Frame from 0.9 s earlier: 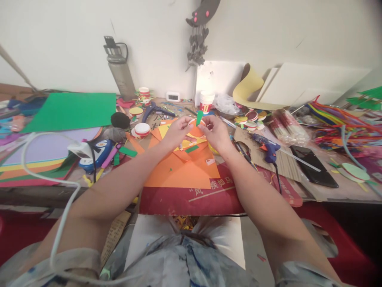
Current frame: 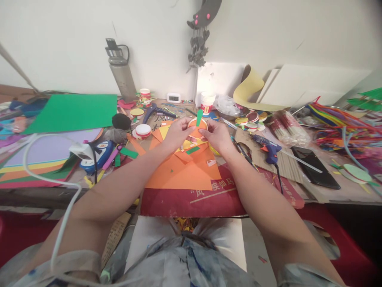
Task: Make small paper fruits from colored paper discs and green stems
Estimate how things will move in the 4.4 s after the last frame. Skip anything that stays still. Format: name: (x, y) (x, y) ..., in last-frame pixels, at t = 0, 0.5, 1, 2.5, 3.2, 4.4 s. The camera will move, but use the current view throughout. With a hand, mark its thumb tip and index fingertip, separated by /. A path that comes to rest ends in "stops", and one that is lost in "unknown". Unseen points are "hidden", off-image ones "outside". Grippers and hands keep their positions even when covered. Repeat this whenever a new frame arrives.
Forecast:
orange paper disc with green stem: (197, 129) (197, 128) (196, 129) (185, 121) (185, 120) (189, 134)
yellow disc with white rim: (196, 130) (197, 130) (196, 130) (185, 122) (185, 122) (189, 136)
small green paper strip: (192, 150) (192, 150) (192, 150) (192, 150) (190, 151) (202, 133)
left hand: (200, 128)/(196, 126) (196, 130)/(197, 125) (194, 128)/(197, 127) (189, 120)/(184, 120) (188, 121)/(183, 120) (185, 136)/(182, 132)
right hand: (196, 131)/(201, 131) (195, 131)/(201, 130) (196, 132)/(199, 127) (200, 135)/(199, 136) (196, 152)/(193, 151) (203, 137)/(203, 137)

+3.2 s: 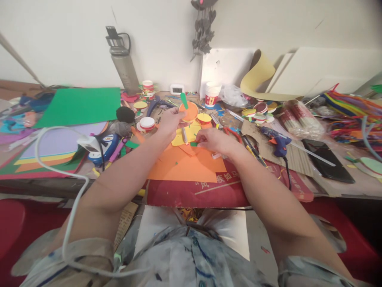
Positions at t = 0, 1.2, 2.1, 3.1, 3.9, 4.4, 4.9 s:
orange paper disc with green stem: (189, 112) (193, 126) (192, 128) (192, 128) (194, 127) (199, 130) (199, 130)
yellow disc with white rim: (189, 113) (193, 129) stops
small green paper strip: (195, 143) (207, 125) (199, 117) hidden (189, 116) (186, 118) (185, 119)
left hand: (192, 113)/(187, 112) (189, 129)/(186, 125) (203, 113)/(194, 119) (186, 113)/(181, 111) (188, 121)/(188, 122) (200, 123)/(195, 122) (206, 122)/(193, 126)
right hand: (201, 145)/(197, 144) (208, 129)/(208, 129) (199, 123)/(203, 123) (204, 125)/(203, 127) (203, 122)/(206, 117) (205, 121)/(207, 113) (203, 125)/(206, 114)

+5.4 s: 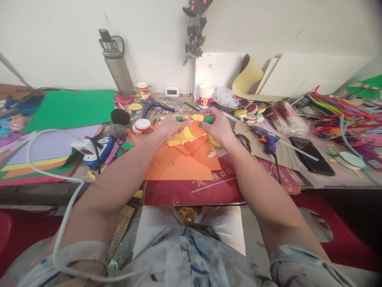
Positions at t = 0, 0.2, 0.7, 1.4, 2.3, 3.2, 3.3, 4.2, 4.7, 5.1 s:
yellow disc with white rim: (188, 132) (189, 132) (186, 132) (190, 129) (194, 126) (196, 121) (197, 122) (197, 125) (198, 128) (199, 130)
small green paper strip: (178, 119) (179, 120) (178, 119) (181, 120) (183, 119) (184, 119) (183, 119) (184, 120) (186, 122) (186, 123)
left hand: (198, 122)/(187, 124) (197, 123)/(187, 126) (194, 123)/(186, 125) (194, 120)/(189, 122) (196, 116)/(191, 122) (198, 122)/(193, 121) (199, 121)/(194, 121) (203, 122)/(196, 125) (200, 127)/(192, 129) (200, 128)/(196, 127)
right hand: (202, 126)/(200, 115) (204, 127)/(199, 122) (200, 137)/(193, 130) (198, 129)/(202, 128) (199, 125)/(202, 118) unknown

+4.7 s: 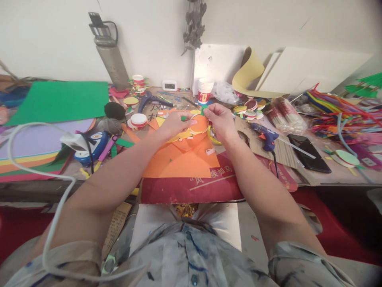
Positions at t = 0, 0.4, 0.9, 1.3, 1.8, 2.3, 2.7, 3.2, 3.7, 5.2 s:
orange paper disc with green stem: (199, 124) (199, 126) (196, 124) (196, 124) (195, 123) (196, 118) (196, 115) (194, 117) (195, 119) (189, 129)
yellow disc with white rim: (196, 124) (198, 126) (196, 125) (195, 125) (195, 124) (195, 118) (196, 116) (194, 119) (195, 120) (189, 131)
small green paper strip: (184, 118) (184, 118) (182, 116) (182, 117) (183, 116) (182, 116) (181, 115) (180, 116) (180, 114) (193, 112)
left hand: (199, 123)/(191, 126) (198, 124)/(194, 123) (199, 121)/(192, 122) (198, 122)/(189, 124) (196, 119)/(188, 124) (192, 120)/(187, 122) (194, 118)/(189, 121) (193, 119)/(189, 122) (196, 115)/(188, 118) (198, 104)/(192, 111)
right hand: (199, 108)/(206, 114) (198, 111)/(205, 116) (194, 117)/(201, 118) (193, 118)/(201, 119) (192, 118)/(200, 118) (193, 118)/(202, 119) (193, 118)/(199, 117) (191, 120)/(200, 119) (193, 121)/(200, 118) (188, 114)/(199, 114)

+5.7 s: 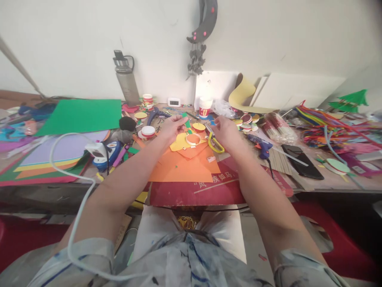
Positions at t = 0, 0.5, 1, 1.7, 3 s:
small green paper strip: (186, 120) (182, 118) (179, 111) (181, 109) (182, 110)
yellow-handled scissors: (213, 139) (209, 135) (203, 134) (185, 129) (182, 131)
left hand: (193, 117)/(184, 121) (187, 113)/(181, 118) (183, 106)/(177, 113) (187, 102)/(178, 112) (189, 105)/(181, 113)
right hand: (211, 128)/(212, 125) (213, 139)/(218, 134) unknown

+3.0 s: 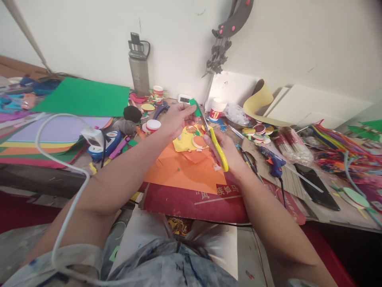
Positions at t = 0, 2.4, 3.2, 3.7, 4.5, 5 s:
yellow-handled scissors: (211, 133) (227, 133) (223, 134) stops

